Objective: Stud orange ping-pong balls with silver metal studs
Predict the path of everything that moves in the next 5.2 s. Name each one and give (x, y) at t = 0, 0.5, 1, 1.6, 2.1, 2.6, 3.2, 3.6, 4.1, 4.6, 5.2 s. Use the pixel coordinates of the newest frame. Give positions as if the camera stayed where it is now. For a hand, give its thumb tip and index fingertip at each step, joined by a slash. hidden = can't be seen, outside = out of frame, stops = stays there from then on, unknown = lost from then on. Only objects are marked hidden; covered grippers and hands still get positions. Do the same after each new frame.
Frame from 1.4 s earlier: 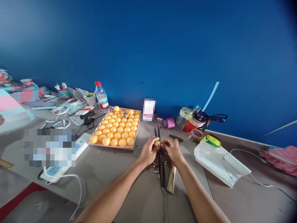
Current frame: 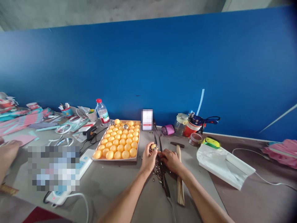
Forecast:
orange ping-pong ball with silver studs: (154, 147) (153, 148) (152, 147) (156, 149) (159, 150) (159, 151) (158, 150) (156, 149) (153, 147) (154, 147) (157, 150)
left hand: (157, 149)/(154, 143) (156, 149)/(154, 144) (154, 148)/(152, 143) (158, 151)/(156, 144) (161, 152)/(157, 144) (158, 154)/(158, 147) (158, 153)/(157, 146) (158, 152)/(155, 145) (155, 149)/(152, 143) (156, 150)/(153, 143) (159, 152)/(156, 145)
right hand: (164, 159)/(160, 158) (166, 152)/(164, 153) (166, 149)/(168, 151) (168, 146)/(167, 148) (163, 149)/(163, 150) (162, 152)/(164, 152) (165, 149)/(164, 151) (161, 157)/(159, 155) (158, 160)/(157, 159) (162, 151)/(161, 153) (165, 147)/(165, 150)

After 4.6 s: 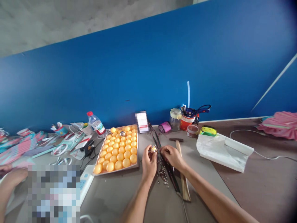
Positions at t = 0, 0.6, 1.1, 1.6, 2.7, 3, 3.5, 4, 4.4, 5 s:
orange ping-pong ball with silver studs: (153, 149) (156, 151) (158, 153) (158, 153) (159, 154) (159, 154) (159, 155) (159, 154) (152, 149) (152, 149)
left hand: (155, 152)/(151, 145) (159, 153)/(155, 147) (159, 155)/(157, 148) (159, 156)/(158, 149) (160, 157)/(159, 149) (160, 157)/(160, 149) (159, 158)/(160, 149) (159, 158)/(160, 149) (154, 151)/(150, 145) (154, 151)/(150, 145)
right hand: (162, 151)/(162, 154) (163, 147)/(164, 150) (160, 150)/(160, 151) (161, 152)/(162, 152) (161, 151)/(161, 152) (161, 152)/(162, 153) (162, 153)/(163, 153) (163, 150)/(163, 152) (161, 159)/(157, 158) (164, 156)/(163, 158)

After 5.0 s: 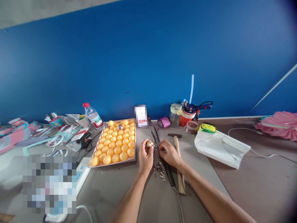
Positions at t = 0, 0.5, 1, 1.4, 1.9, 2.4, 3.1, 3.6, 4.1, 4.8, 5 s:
orange ping-pong ball with silver studs: (150, 144) (152, 145) (152, 146) (153, 147) (155, 147) (155, 146) (157, 148) (151, 145) (151, 145) (147, 144) (147, 144)
left hand: (152, 146)/(148, 140) (154, 148)/(151, 141) (154, 149)/(152, 141) (154, 149)/(153, 142) (156, 150)/(155, 141) (156, 150)/(156, 142) (155, 152)/(159, 143) (153, 147)/(150, 140) (153, 146)/(151, 141) (149, 144)/(145, 140) (149, 145)/(145, 140)
right hand: (162, 151)/(160, 153) (163, 145)/(164, 147) (161, 142)/(163, 143) (160, 145)/(159, 144) (159, 146)/(159, 147) (159, 147)/(158, 148) (159, 148)/(160, 148) (169, 139)/(170, 139) (169, 141)/(168, 139) (158, 157)/(155, 154) (159, 157)/(156, 156)

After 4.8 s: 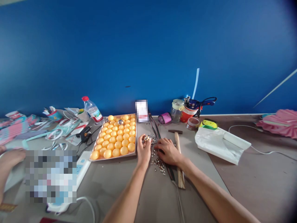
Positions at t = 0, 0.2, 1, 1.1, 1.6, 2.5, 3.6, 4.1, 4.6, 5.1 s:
orange ping-pong ball with silver studs: (147, 139) (147, 139) (152, 140) (153, 140) (154, 141) (155, 142) (157, 143) (150, 139) (151, 139) (154, 141)
left hand: (149, 139)/(146, 135) (150, 139)/(146, 135) (154, 143)/(152, 136) (155, 142)/(153, 136) (155, 144)/(155, 137) (156, 145)/(156, 137) (157, 147)/(158, 138) (152, 142)/(147, 133) (152, 142)/(149, 135) (154, 144)/(154, 137)
right hand: (158, 151)/(155, 148) (159, 152)/(156, 151) (162, 139)/(163, 141) (163, 140)/(165, 141) (164, 136)/(165, 139) (160, 140)/(161, 142) (160, 140)/(163, 142) (156, 152)/(155, 149) (163, 146)/(161, 146) (164, 137)/(163, 138)

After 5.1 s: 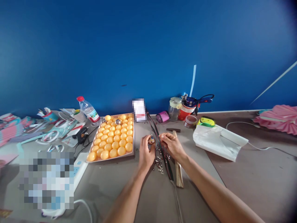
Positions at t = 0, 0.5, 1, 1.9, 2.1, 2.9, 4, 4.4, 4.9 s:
right hand: (161, 136)/(161, 137) (157, 140)/(158, 143) (157, 142)/(158, 144) (157, 149)/(155, 149) (158, 147)/(157, 149) (157, 141)/(157, 138) (156, 142)/(158, 142) (160, 138)/(160, 140) (155, 154)/(154, 153)

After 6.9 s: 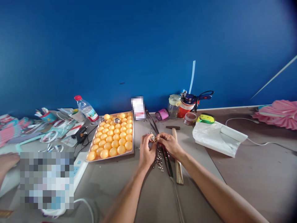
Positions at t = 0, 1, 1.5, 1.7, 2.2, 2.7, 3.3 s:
left hand: (154, 143)/(154, 135) (154, 143)/(154, 136) (151, 139)/(148, 133) (150, 137)/(147, 133) (148, 136)/(147, 133) (147, 136)/(147, 133) (145, 135)/(148, 134)
right hand: (156, 138)/(157, 140) (156, 140)/(158, 140) (160, 137)/(159, 137) (157, 144)/(155, 143) (156, 146)/(155, 146) (157, 143)/(157, 145) (157, 137)/(158, 139)

